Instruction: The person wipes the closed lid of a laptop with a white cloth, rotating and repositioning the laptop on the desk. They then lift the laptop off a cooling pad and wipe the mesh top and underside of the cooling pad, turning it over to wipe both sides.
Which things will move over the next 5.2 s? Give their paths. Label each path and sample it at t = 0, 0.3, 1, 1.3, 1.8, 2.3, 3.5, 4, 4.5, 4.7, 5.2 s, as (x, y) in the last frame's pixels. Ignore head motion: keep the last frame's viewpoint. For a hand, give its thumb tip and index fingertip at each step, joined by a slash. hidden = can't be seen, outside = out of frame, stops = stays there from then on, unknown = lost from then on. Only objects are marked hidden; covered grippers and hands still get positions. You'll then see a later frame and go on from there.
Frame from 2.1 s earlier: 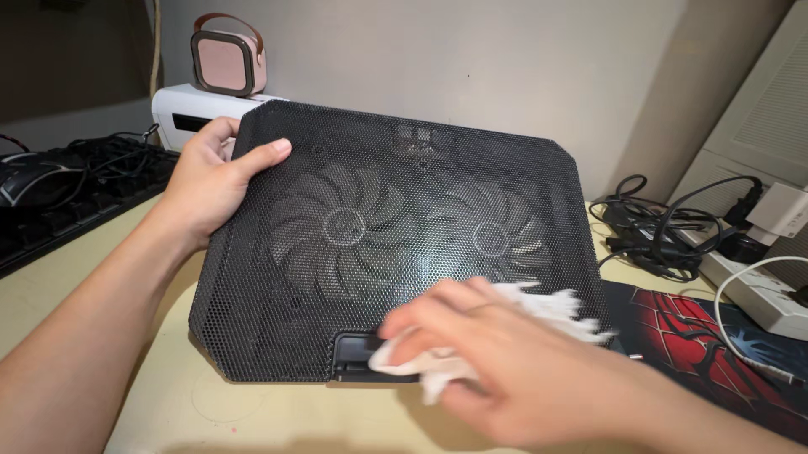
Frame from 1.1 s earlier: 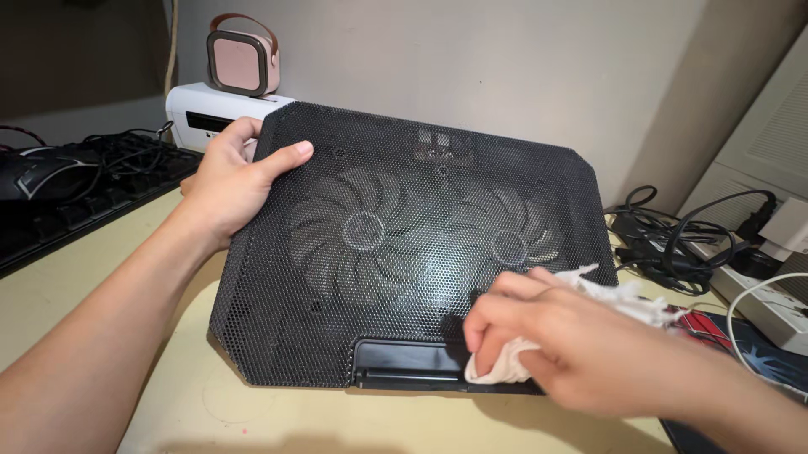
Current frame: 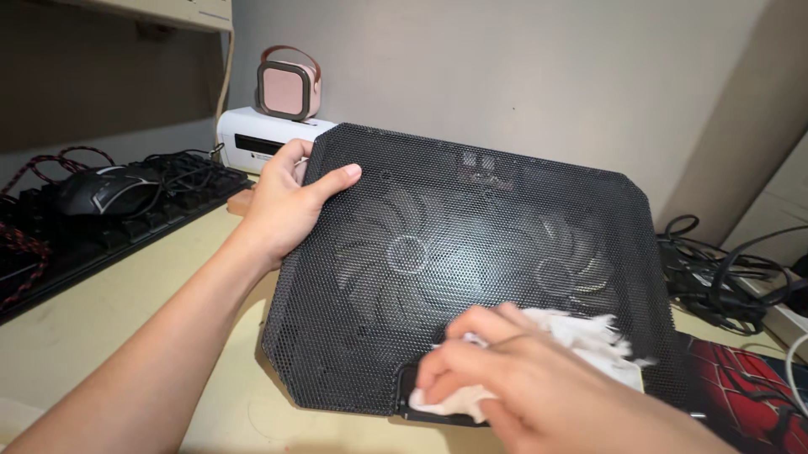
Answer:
black mesh laptop cooling pad: (473, 272) (474, 271) (467, 268) (472, 267) (476, 259) (469, 257) (467, 259) (463, 257) (465, 251) (467, 259) (463, 252)
frayed white cloth: (543, 356) (553, 376) (609, 352) (581, 356) (567, 342) (574, 366) (536, 257) (514, 250) (599, 276) (674, 300) (645, 351)
left hand: (352, 169)/(337, 157) (351, 166)/(337, 156) (352, 166)/(336, 156) (348, 161)/(335, 148) (347, 154)/(332, 135) (346, 153)/(327, 135) (350, 168)/(325, 132) stops
right hand: (489, 408)/(441, 404) (547, 363)/(496, 356) (613, 357)/(578, 314) (605, 387)/(558, 329) (504, 425)/(461, 395) (525, 422)/(488, 385) (474, 277)/(478, 245) (445, 272)/(435, 221) (546, 307)/(519, 281) (590, 350)/(586, 337) (528, 415)/(534, 392)

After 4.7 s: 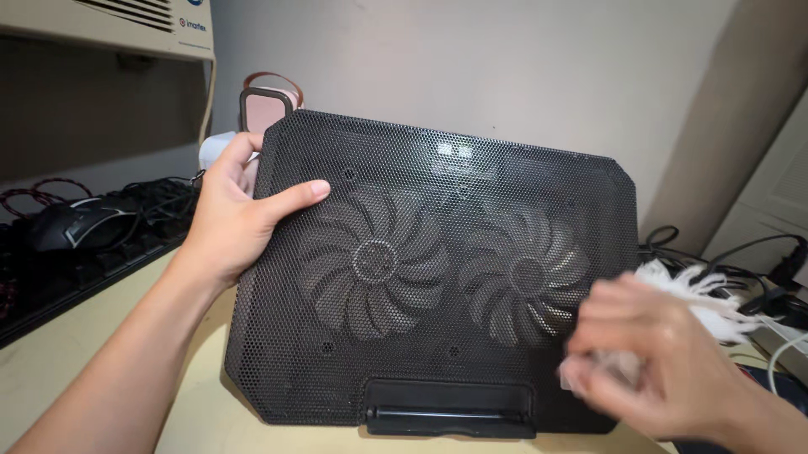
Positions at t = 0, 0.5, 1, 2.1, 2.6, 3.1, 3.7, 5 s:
frayed white cloth: (663, 315) (636, 372) (641, 383) (646, 404) (654, 392) (592, 389) (450, 336) (584, 254)
left hand: (319, 184)/(295, 151) (320, 185)/(297, 153) (321, 183)/(297, 151) (324, 184)/(299, 153) (321, 184)/(296, 153) (317, 183)/(296, 151) (317, 178)/(299, 155) (313, 169)/(300, 161)
right hand: (580, 371)/(576, 358) (515, 448)/(521, 421) (515, 428)/(525, 414) (517, 408)/(520, 392) (500, 436)/(474, 399) (534, 367)/(510, 317) (422, 381)/(396, 354) (564, 299)/(566, 240)

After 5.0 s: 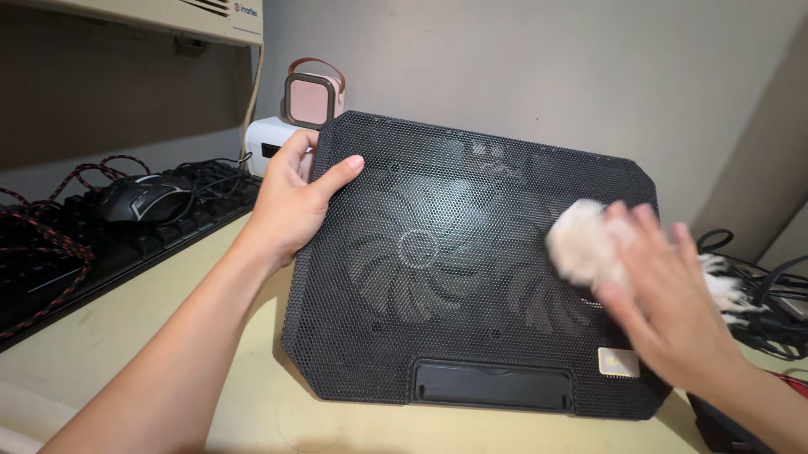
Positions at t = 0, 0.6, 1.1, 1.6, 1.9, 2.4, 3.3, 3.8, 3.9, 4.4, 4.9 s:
black mesh laptop cooling pad: (486, 265) (478, 262) (482, 263) (473, 263) (477, 267) (478, 264) (475, 269) (468, 272) (467, 275) (469, 277) (471, 270)
frayed white cloth: (619, 252) (513, 356) (615, 339) (610, 261) (608, 351) (560, 327) (411, 228) (388, 224) (386, 227) (383, 228) (368, 202)
left hand: (357, 161)/(345, 154) (354, 163)/(342, 156) (354, 162)/(344, 153) (354, 167)/(343, 155) (358, 169)/(348, 157) (356, 166)/(346, 155) (367, 179)/(350, 153) (345, 175)/(339, 153) (345, 178)/(339, 155) (344, 175)/(340, 155) (312, 144)/(297, 148)
right hand: (596, 295)/(600, 237) (500, 415)/(448, 392) (606, 396)/(581, 327) (614, 304)/(614, 240) (634, 390)/(610, 315) (557, 372)/(544, 290) (517, 223)/(527, 170) (632, 253)/(604, 259) (628, 250)/(601, 259) (634, 251)/(606, 250) (635, 251)/(616, 241)

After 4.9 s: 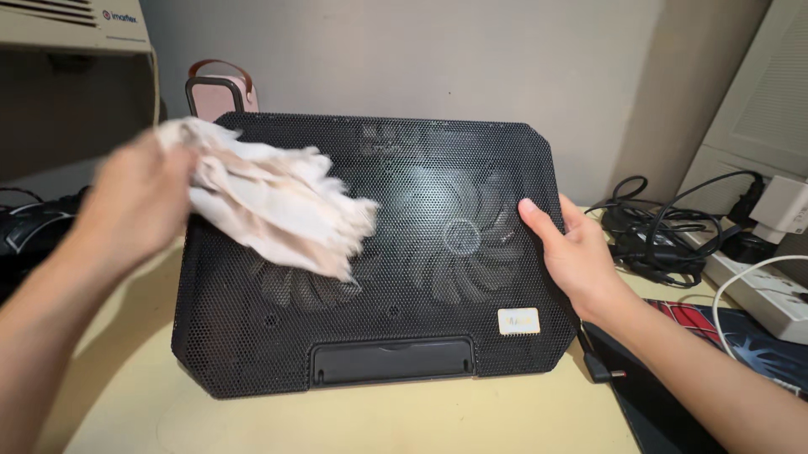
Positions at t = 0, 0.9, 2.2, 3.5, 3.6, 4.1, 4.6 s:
frayed white cloth: (268, 198) (197, 138) (372, 95) (219, 128) (222, 109) (231, 169) (216, 127)
left hand: (181, 145)/(172, 152) (213, 174)/(197, 135) (359, 98)/(340, 82) (218, 146)/(224, 154) (223, 135)/(228, 139) (230, 211)/(237, 195) (227, 169)/(231, 171)

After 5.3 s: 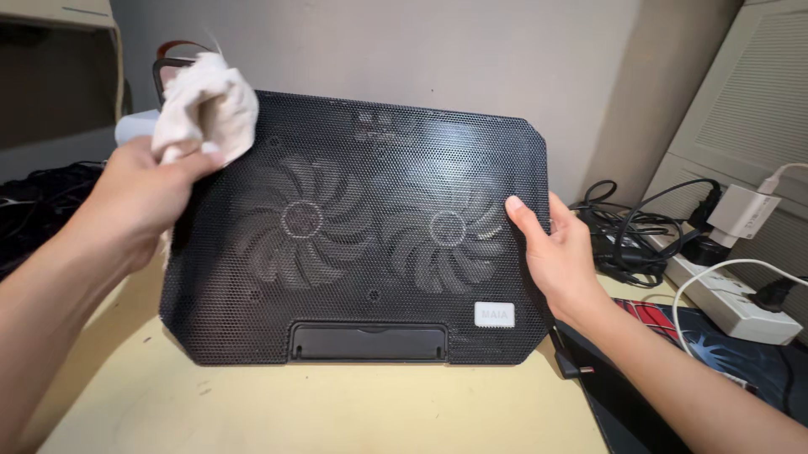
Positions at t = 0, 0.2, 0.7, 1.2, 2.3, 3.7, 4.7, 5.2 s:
frayed white cloth: (206, 116) (207, 156) (191, 113) (175, 78) (436, 192) (464, 229) (468, 247) (400, 247)
left hand: (217, 155)/(218, 153) (220, 198)/(218, 194) (207, 160)/(207, 153) (176, 109)/(172, 89) (466, 226)/(466, 176) (213, 159)/(237, 163) (208, 159)/(228, 161) (209, 160)/(225, 170)
right hand: (516, 202)/(510, 188) (514, 201)/(508, 191) (513, 200)/(507, 190) (514, 198)/(506, 189) (548, 186)/(519, 185) (519, 195)/(530, 180) (487, 248)/(482, 202) (420, 335)/(380, 298)

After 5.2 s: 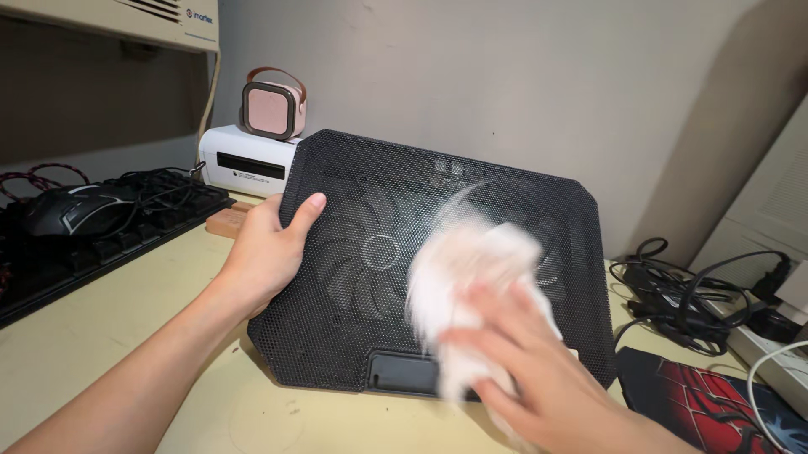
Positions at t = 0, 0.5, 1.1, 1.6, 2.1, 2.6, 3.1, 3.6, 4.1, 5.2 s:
frayed white cloth: (477, 296) (589, 241) (628, 267) (628, 275) (640, 197) (547, 267) (563, 230) (367, 188) (469, 210) (455, 198)
right hand: (489, 387)/(456, 344) (548, 278)/(563, 216) (607, 265)/(620, 241) (608, 274)/(619, 256) (615, 199)/(635, 173) (516, 332)/(545, 271) (532, 180)/(549, 195) (311, 126)/(347, 125) (458, 187)/(445, 165) (426, 170)/(463, 163)

